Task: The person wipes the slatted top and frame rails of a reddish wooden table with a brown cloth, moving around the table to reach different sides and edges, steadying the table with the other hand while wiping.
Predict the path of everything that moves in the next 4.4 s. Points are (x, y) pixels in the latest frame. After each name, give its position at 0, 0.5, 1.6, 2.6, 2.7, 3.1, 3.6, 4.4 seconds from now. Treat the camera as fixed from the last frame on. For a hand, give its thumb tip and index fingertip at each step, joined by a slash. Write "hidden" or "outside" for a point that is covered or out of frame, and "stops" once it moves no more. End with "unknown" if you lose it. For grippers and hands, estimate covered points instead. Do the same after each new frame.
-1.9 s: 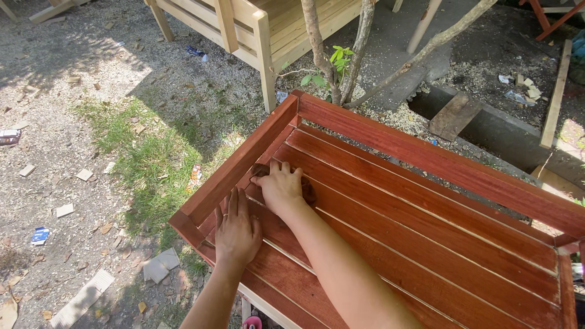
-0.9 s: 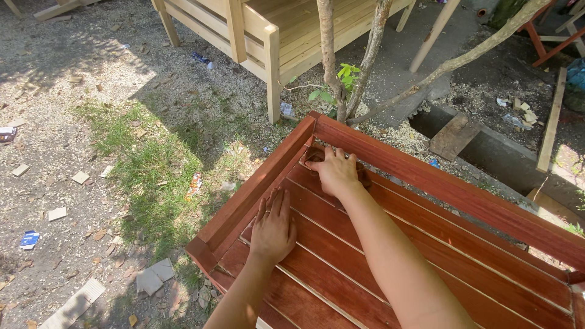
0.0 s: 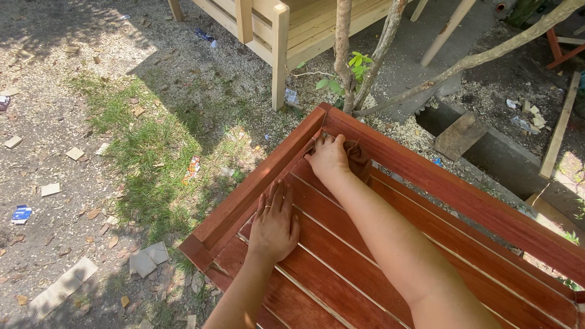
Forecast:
brown cloth: (346, 157) (380, 197) (292, 238) outside outside outside outside outside
left hand: (293, 214)/(284, 183) (295, 216)/(287, 185) (257, 231)/(268, 214) (345, 315)/(356, 291) (350, 313)/(362, 288) (363, 307)/(374, 282) outside outside
right hand: (314, 159)/(315, 156) (360, 195)/(338, 183) (265, 232)/(272, 216) outside outside/(400, 313) (371, 327)/(377, 301) outside outside

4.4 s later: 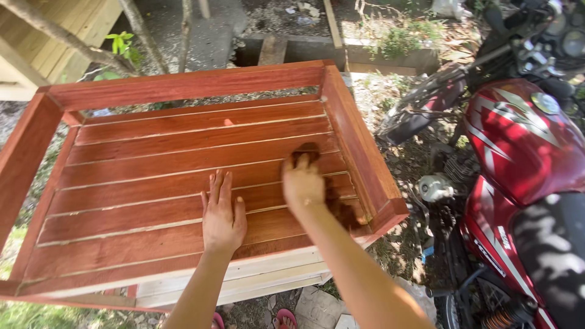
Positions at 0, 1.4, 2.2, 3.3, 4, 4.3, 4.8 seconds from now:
brown cloth: (316, 183) (86, 241) (84, 240) (123, 240) (98, 237) (92, 235) (94, 234)
left hand: (237, 199)/(227, 173) (18, 291)/outside (16, 264)/(16, 263) (20, 261)/(12, 272) (23, 264)/(7, 270) (29, 257)/(10, 268) (27, 255)/(11, 261)
right hand: (294, 175)/(293, 156) (62, 254)/(29, 239) (36, 266)/(33, 244) (115, 263)/(93, 248) (83, 263)/(52, 254) (73, 259)/(40, 254) (68, 259)/(37, 251)

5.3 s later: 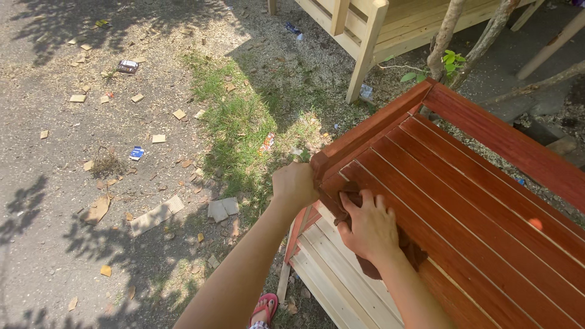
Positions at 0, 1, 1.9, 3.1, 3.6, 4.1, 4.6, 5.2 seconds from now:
brown cloth: (373, 230) (451, 309) (452, 281) (379, 217) (370, 221) (388, 258) outside outside
left hand: (314, 187)/(308, 183) (372, 255)/(367, 231) (367, 235)/(363, 207) (340, 227)/(346, 195) (338, 231)/(350, 203) (370, 228)/(383, 198) (419, 302)/(434, 270) (419, 281)/(430, 251)
right hand: (344, 223)/(344, 195) (435, 282)/(451, 258) (404, 259)/(412, 233) (352, 201)/(349, 190) (341, 204)/(341, 192) (360, 233)/(368, 225) outside outside

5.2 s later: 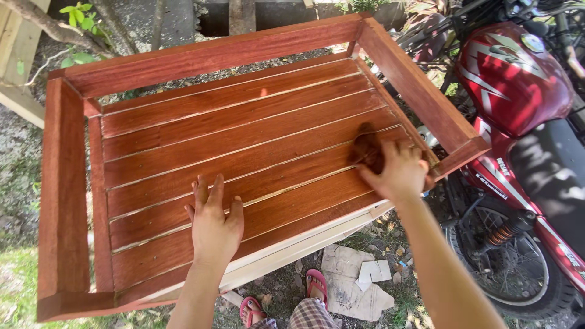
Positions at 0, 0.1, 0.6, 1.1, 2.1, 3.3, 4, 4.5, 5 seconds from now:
brown cloth: (378, 157) (353, 170) (343, 174) (375, 152) (351, 145) (444, 128) (372, 56) (331, 31) (343, 29)
left hand: (237, 201)/(220, 176) (251, 194)/(232, 167) (308, 162)/(290, 126) (316, 186)/(303, 155) (357, 122)/(345, 124) (385, 101)/(384, 95) (353, 86)/(333, 71) (356, 99)/(335, 92) (369, 99)/(349, 94)
right hand: (359, 171)/(386, 141) (331, 186)/(355, 156) (342, 195)/(348, 159) (367, 165)/(372, 142) (401, 139)/(393, 125) (427, 111)/(437, 79) (367, 49)/(373, 27) (321, 7)/outside (338, 32)/(331, 13)

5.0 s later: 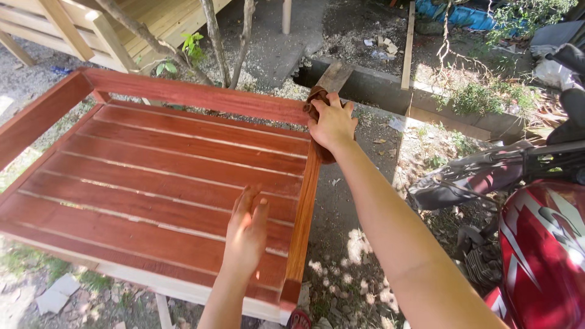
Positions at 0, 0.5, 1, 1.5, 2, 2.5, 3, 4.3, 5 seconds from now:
brown cloth: (320, 123) (307, 205) (288, 319) (296, 273) (304, 223) (298, 260) (303, 276) (301, 172) (294, 229)
left hand: (263, 201)/(257, 186) (257, 239)/(266, 218) (275, 263)/(280, 239) (275, 218)/(274, 197) (264, 226)/(261, 201) (268, 221)/(270, 200) (273, 215)/(275, 198) (259, 213)/(251, 201) (252, 208)/(251, 195)
right hand: (311, 125)/(314, 105) (299, 208)/(293, 187) (296, 314)/(309, 281) (303, 263)/(304, 252) (304, 198)/(309, 189) (294, 232)/(299, 221) (299, 234)/(303, 227) (299, 155)/(303, 149) (291, 189)/(294, 178)

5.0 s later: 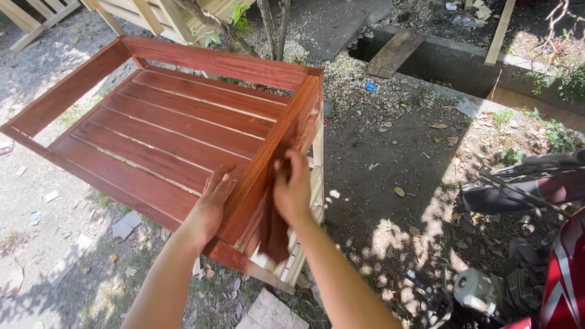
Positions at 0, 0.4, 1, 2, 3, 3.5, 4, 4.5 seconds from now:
brown cloth: (276, 206) (237, 262) (281, 175) (307, 123) (292, 177) (292, 184) (302, 171) (299, 184)
left hand: (226, 176)/(235, 164) (230, 177)/(237, 168) (224, 177)/(229, 168) (271, 124)/(268, 106) (284, 131)/(273, 115) (283, 134)/(273, 122) stops
right hand: (279, 163)/(284, 152) (233, 245)/(239, 238) (280, 161)/(284, 155) (305, 119)/(311, 110) (297, 139)/(301, 133) (299, 135)/(299, 135) (303, 129)/(301, 131) (296, 144)/(296, 142)

